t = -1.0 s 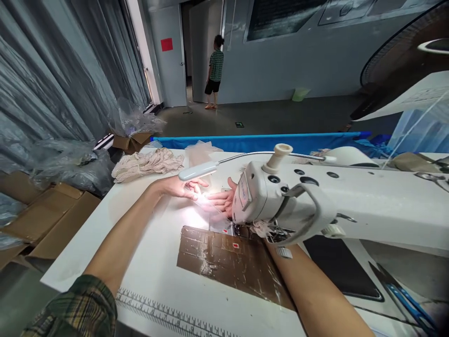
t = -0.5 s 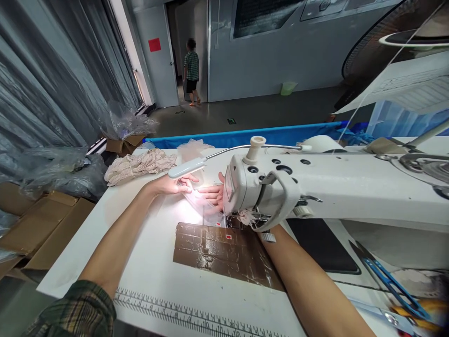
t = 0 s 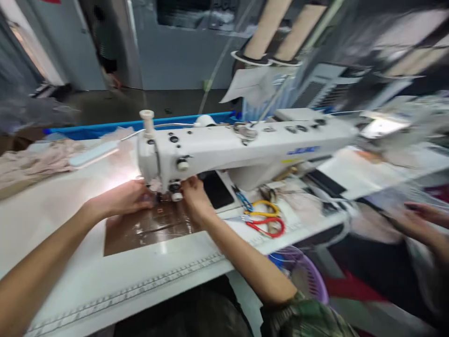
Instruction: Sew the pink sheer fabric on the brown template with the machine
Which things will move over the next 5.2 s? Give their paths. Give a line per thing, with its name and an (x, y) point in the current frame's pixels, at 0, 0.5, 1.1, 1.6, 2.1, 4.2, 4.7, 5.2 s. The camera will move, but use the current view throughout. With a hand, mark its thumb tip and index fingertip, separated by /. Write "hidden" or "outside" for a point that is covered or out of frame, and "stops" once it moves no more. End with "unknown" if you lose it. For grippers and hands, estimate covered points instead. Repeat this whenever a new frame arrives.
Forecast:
pink sheer fabric piece: (146, 195) (151, 205) (146, 215) (142, 211) (136, 229) (151, 213) (151, 215) (150, 216)
blue-handled thread snips: (243, 199) (246, 200) (178, 215) (161, 201) (170, 221) (205, 220) stops
left hand: (152, 201)/(151, 204) (149, 214)/(149, 219) (146, 225)/(148, 227) (153, 232)/(150, 220) (165, 271)/(160, 256) (148, 195)/(151, 193) (141, 188)/(146, 188) (150, 192)/(150, 195)
right hand: (181, 189)/(177, 185) (244, 202)/(244, 195) (180, 209)/(185, 227) (162, 199)/(168, 216) (167, 212)/(177, 230) unknown

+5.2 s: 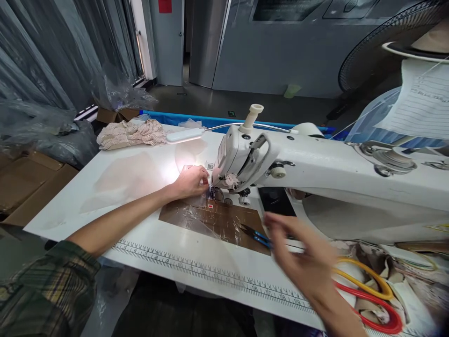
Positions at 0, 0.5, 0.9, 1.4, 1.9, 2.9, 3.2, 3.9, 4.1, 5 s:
pink sheer fabric piece: (197, 206) (195, 206) (193, 202) (196, 211) (196, 212) (197, 215) (196, 217) (195, 216) (194, 218) (200, 215)
left hand: (204, 185)/(204, 187) (201, 179)/(201, 181) (195, 173)/(195, 177) (207, 197)/(206, 193) (207, 193)/(210, 191) (205, 195)/(207, 198) (205, 197)/(205, 201) (205, 195)/(208, 195) (204, 198)/(207, 200) (208, 219)/(193, 210)
right hand: (250, 222)/(241, 211) (212, 214)/(205, 205) (213, 213)/(204, 203) (215, 212)/(207, 202) (215, 210)/(208, 201) (219, 210)/(214, 207) (212, 212)/(208, 200) (211, 210)/(209, 199) (214, 213)/(210, 202) (227, 210)/(218, 204)

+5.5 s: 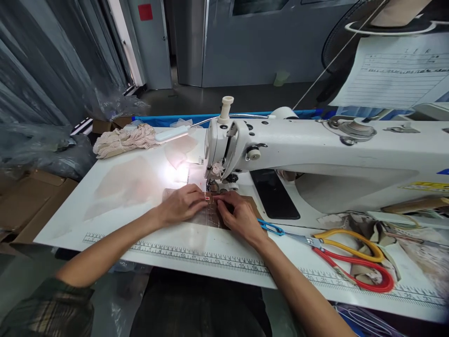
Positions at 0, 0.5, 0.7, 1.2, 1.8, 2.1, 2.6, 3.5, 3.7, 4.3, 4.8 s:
pink sheer fabric piece: (201, 214) (197, 212) (189, 213) (188, 215) (187, 215) (187, 216) (186, 216) (188, 211) (188, 212) (187, 209) (190, 206)
left hand: (208, 206)/(205, 200) (198, 203)/(198, 202) (199, 203)/(195, 194) (202, 203)/(197, 192) (202, 204)/(198, 191) (201, 204)/(198, 192) (201, 205)/(199, 193) (202, 205)/(205, 198) (202, 204)/(207, 202) (197, 216)/(199, 219) (197, 230)/(194, 220)
right hand: (220, 201)/(211, 199) (216, 202)/(211, 192) (207, 210)/(201, 197) (204, 203)/(204, 207) (203, 206)/(203, 206) (204, 204)/(206, 206) (204, 205)/(203, 206) (205, 202)/(208, 205) (204, 200)/(207, 205) (208, 206)/(210, 209) (220, 208)/(222, 210)

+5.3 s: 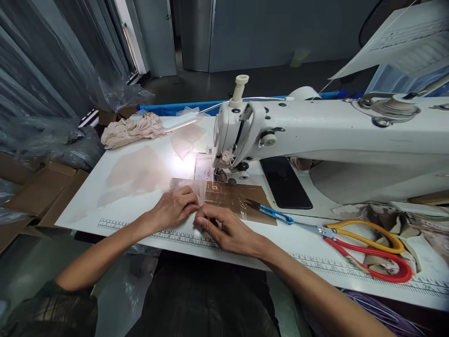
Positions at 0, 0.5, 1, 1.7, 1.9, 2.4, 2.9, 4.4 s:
pink sheer fabric piece: (193, 194) (206, 209) (204, 201) (200, 196) (196, 191) (191, 190) (192, 191) (197, 194)
left hand: (196, 203)/(193, 207) (214, 250)/(210, 236) (214, 211)/(205, 203) (205, 180)/(199, 183) (205, 174)/(201, 168) (213, 204)/(218, 195) (213, 205)/(217, 193) (214, 214)/(214, 217)
right hand: (204, 213)/(205, 224) (228, 184)/(227, 193) (268, 166)/(261, 174) (214, 189)/(215, 196) (219, 190)/(221, 197) (229, 226)/(219, 230) (241, 289)/(232, 293) (217, 207)/(218, 213)

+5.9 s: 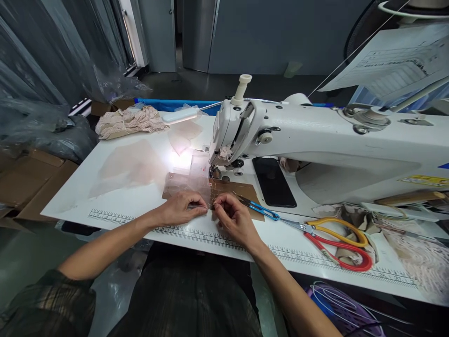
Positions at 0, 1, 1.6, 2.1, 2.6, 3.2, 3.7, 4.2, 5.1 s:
left hand: (207, 210)/(206, 212) (208, 226)/(203, 227) (202, 186)/(205, 185) (206, 153)/(203, 159) (199, 190)/(200, 190) (202, 169)/(199, 168) (197, 215)/(197, 209) (196, 213)/(195, 211) (199, 211)/(197, 211)
right hand: (215, 204)/(216, 207) (222, 194)/(208, 189) (230, 235)/(218, 243) (213, 201)/(201, 195) (221, 188)/(208, 181) stops

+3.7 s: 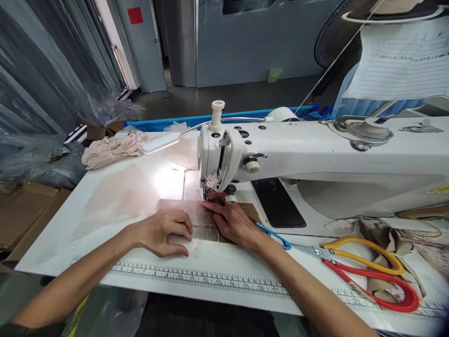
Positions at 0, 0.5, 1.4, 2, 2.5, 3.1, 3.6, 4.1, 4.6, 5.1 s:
left hand: (190, 254)/(190, 244) (190, 250)/(188, 247) (192, 247)/(191, 247) (191, 244)/(190, 243) (192, 244)/(189, 244) (201, 211)/(199, 204) (197, 207)/(203, 197) stops
right hand: (217, 213)/(200, 203) (218, 214)/(200, 205) (218, 214)/(201, 205) (217, 216)/(202, 204) (215, 223)/(200, 221) (217, 224)/(201, 220) (217, 222)/(202, 215) stops

